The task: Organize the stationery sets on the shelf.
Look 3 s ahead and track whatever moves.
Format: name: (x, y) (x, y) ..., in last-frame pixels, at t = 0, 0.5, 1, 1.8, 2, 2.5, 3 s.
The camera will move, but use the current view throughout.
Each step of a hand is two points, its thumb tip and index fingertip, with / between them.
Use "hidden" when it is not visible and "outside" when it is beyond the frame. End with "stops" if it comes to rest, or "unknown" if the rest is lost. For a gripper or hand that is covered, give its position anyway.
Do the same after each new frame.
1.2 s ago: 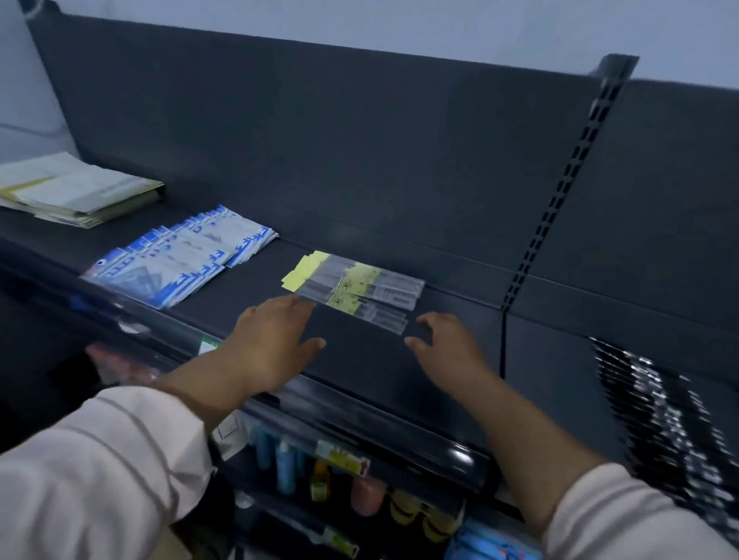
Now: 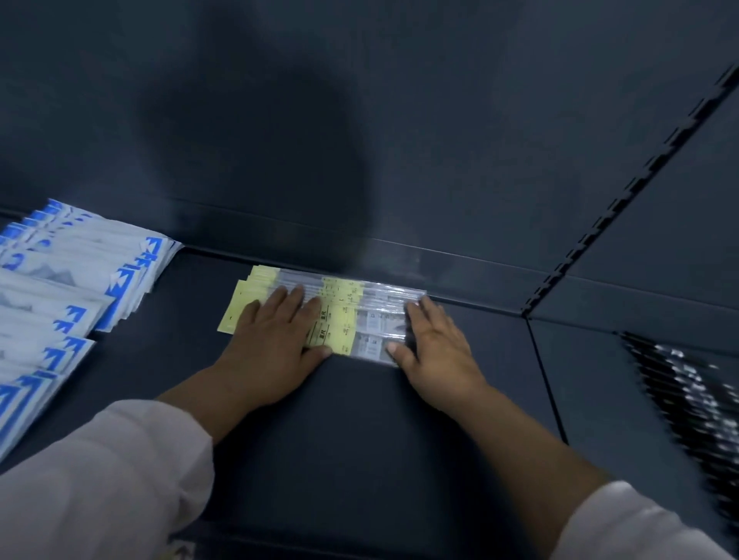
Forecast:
bunch of blue and white geometry set packs: (52, 300) (52, 300) (52, 300) (50, 325) (60, 327) (61, 325) (44, 322)
left hand: (331, 340)/(318, 286) (324, 333)/(307, 280) (154, 343)/(106, 284) outside outside outside outside
right hand: (388, 338)/(409, 295) (374, 326)/(389, 289) (202, 338)/(212, 295) (22, 360)/(44, 301) (34, 360)/(45, 302) (38, 337)/(53, 296) (38, 364)/(61, 317)

